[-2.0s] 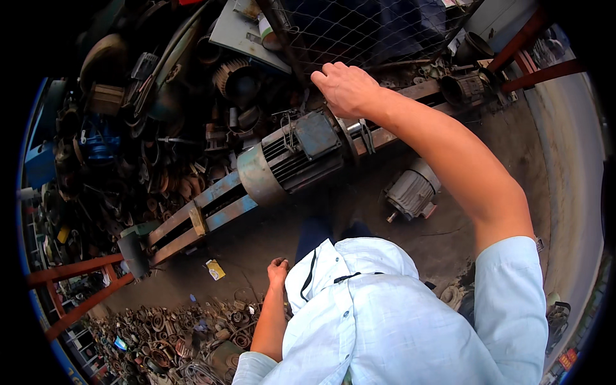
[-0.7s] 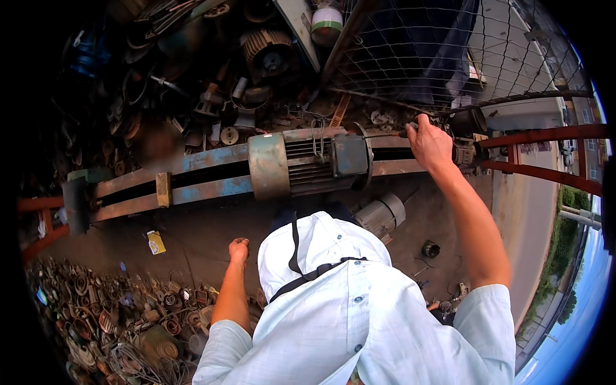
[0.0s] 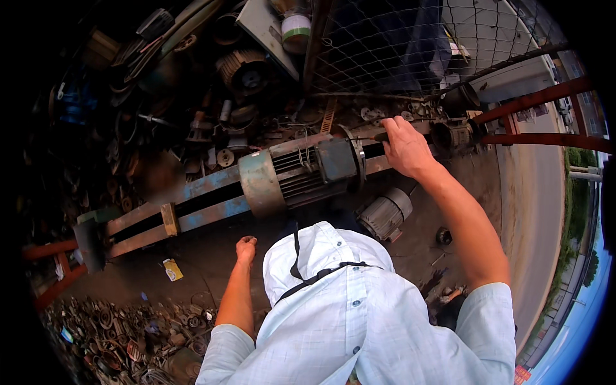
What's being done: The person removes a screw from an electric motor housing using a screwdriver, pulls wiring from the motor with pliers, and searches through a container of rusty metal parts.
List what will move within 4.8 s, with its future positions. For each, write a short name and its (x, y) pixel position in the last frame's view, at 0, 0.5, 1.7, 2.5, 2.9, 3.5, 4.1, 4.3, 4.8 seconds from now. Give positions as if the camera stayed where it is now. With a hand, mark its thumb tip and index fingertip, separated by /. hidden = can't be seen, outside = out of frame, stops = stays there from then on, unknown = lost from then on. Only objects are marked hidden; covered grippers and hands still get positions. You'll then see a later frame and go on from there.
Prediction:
orange and black handled screwdriver: (373, 139) (380, 134) (378, 145) (374, 177) (349, 195) (346, 189) (351, 182) (359, 186) (407, 200)
left hand: (255, 238)/(254, 237) (256, 242)/(255, 241) (268, 228)/(266, 227) (277, 223)/(275, 221) (297, 207)/(295, 205) (323, 195)/(319, 188) (310, 201)/(308, 197) (308, 196)/(306, 192) (280, 204)/(276, 199)
right hand: (381, 136)/(389, 125) (388, 129)/(400, 124) (395, 139)/(400, 147) (382, 180)/(391, 182) (365, 204)/(374, 206) (360, 200)/(367, 199) (361, 185)/(370, 183) (367, 194)/(374, 193) (391, 216)/(391, 218)

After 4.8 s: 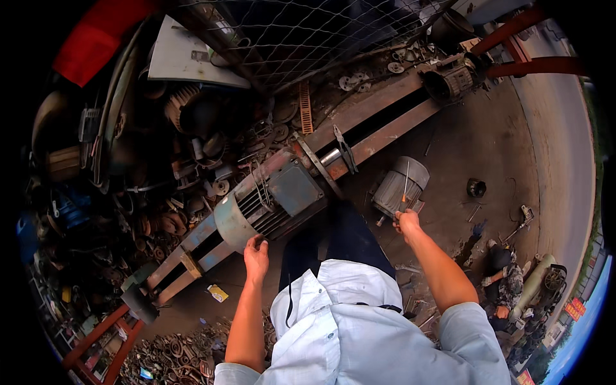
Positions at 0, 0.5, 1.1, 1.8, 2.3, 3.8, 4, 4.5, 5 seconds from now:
orange and black handled screwdriver: (404, 195) (365, 128) (368, 121) stops
dark green handled pliers: (345, 149) (345, 149) (344, 145) (366, 172) (340, 241) (270, 228) (275, 212) (294, 190) (287, 188)
twisted metal wire loop: (261, 188) (261, 188) (243, 197) (262, 230) (269, 234) (269, 227) (273, 224) (266, 230) (283, 220)
left hand: (264, 241)/(261, 235) (241, 168)/(233, 151) (232, 197)/(227, 189) (250, 259)/(252, 260) (262, 265)/(265, 267) (277, 265)/(271, 245) (268, 246)/(267, 247) (252, 249)/(263, 249) (298, 247)/(305, 247)
right hand: (395, 210)/(395, 211) (373, 149)/(379, 143) (349, 164)/(353, 148) (370, 185)/(376, 178) (353, 263)/(356, 259) (279, 255)/(281, 251) (285, 246)/(288, 235) (311, 221)/(310, 202) (285, 237)/(281, 224)

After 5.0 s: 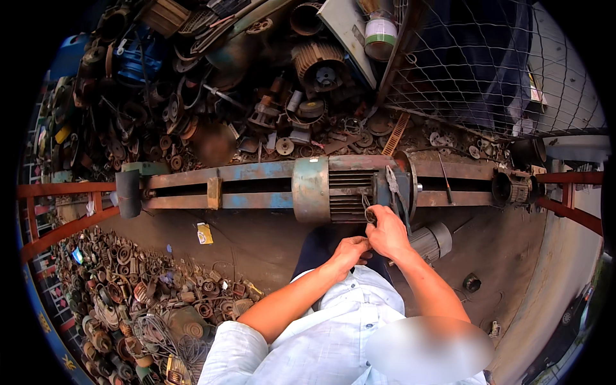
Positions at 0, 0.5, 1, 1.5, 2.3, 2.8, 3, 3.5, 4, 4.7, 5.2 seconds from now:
twisted metal wire loop: (368, 210) (375, 206) (382, 202) (376, 202) (385, 208) (388, 206) (389, 206) (392, 204) (390, 194) (392, 203) (381, 208)
left hand: (368, 239)/(371, 243) (366, 203)/(378, 190) (373, 198)/(367, 194) (368, 212)/(365, 202) (381, 207)/(377, 196) (372, 209)/(378, 193) (381, 209)/(384, 199) (382, 213)/(382, 188) (387, 200)/(382, 191) (384, 207)/(383, 197) (378, 217)/(386, 195)
right hand: (371, 224)/(371, 211) (372, 228)/(376, 222) (388, 230)/(397, 212) (393, 220)/(391, 214) (393, 210)/(395, 210) (381, 227)/(384, 224) (378, 229)/(374, 220) (387, 219)/(391, 206) (396, 208)/(408, 186) (394, 221)/(402, 193) (386, 231)/(383, 227)

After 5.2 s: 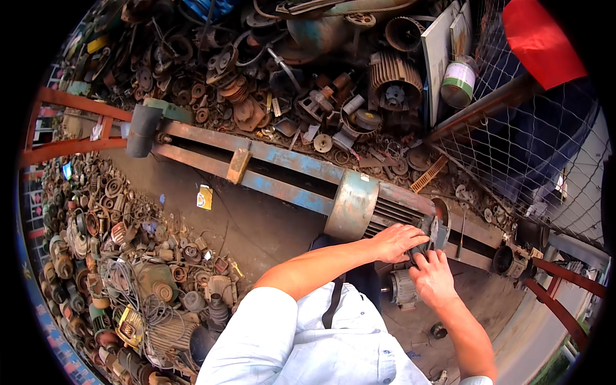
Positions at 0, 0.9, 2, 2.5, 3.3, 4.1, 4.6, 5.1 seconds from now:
left hand: (406, 258)/(422, 241) (417, 251)/(422, 241) (413, 265)/(425, 245) (417, 258)/(426, 240) (415, 260)/(421, 245) (409, 259)/(424, 239) (416, 247)/(420, 241) (410, 256)/(419, 246)
right hand: (417, 277)/(415, 272) (438, 269)/(449, 247) (423, 272)/(420, 261) (419, 268)/(430, 249) (423, 271)/(428, 250) (417, 271)/(420, 262) (422, 271)/(438, 259) (416, 273)/(420, 259)

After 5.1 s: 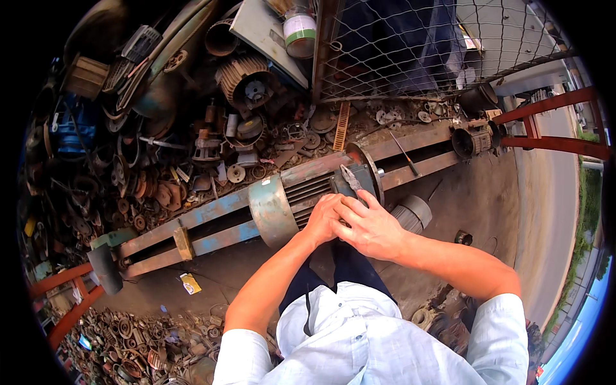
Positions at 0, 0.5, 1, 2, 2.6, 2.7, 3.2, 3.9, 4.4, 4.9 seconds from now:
twisted metal wire loop: (356, 217) (357, 232) (368, 235) (278, 306) (253, 348) (247, 363) (204, 320) (152, 319) (123, 332) (115, 334)
left hand: (348, 217)/(349, 203) (351, 233)/(348, 211) (301, 220)/(324, 219) (258, 321)/(258, 316) (264, 347)/(265, 345) (265, 350)/(267, 348) (325, 345)/(325, 344) (241, 352)/(243, 351) (197, 365)/(198, 364) (177, 361)/(179, 359)
right hand: (351, 233)/(342, 220) (357, 250)/(361, 227) (406, 249)/(397, 239) (303, 301)/(297, 286) (258, 362)/(249, 353) (250, 366)/(242, 358) (209, 325)/(206, 316) (150, 319)/(152, 318) (116, 329)/(117, 327) (112, 333)/(113, 332)

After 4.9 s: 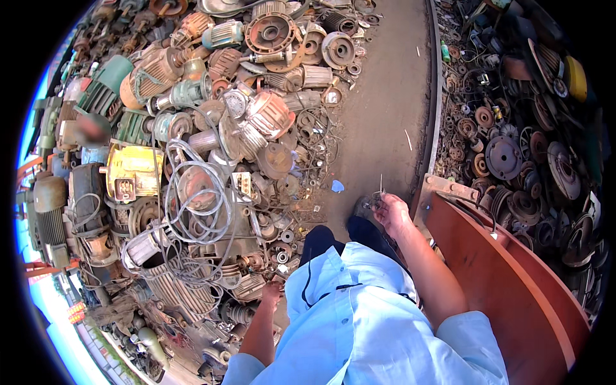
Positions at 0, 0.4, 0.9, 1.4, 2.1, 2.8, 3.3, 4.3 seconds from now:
twisted metal wire loop: (375, 203) (414, 123) (469, 143) (451, 42) (473, 20) outside outside outside
left hand: (279, 280)/(281, 279) (302, 207)/(303, 211) (311, 72)/(311, 76) (346, 36)/(345, 43) outside outside outside outside
right hand: (383, 192)/(382, 193) (430, 127)/(428, 132) (470, 137)/(468, 138) (462, 45)/(460, 47) (474, 17)/(473, 18) outside outside outside

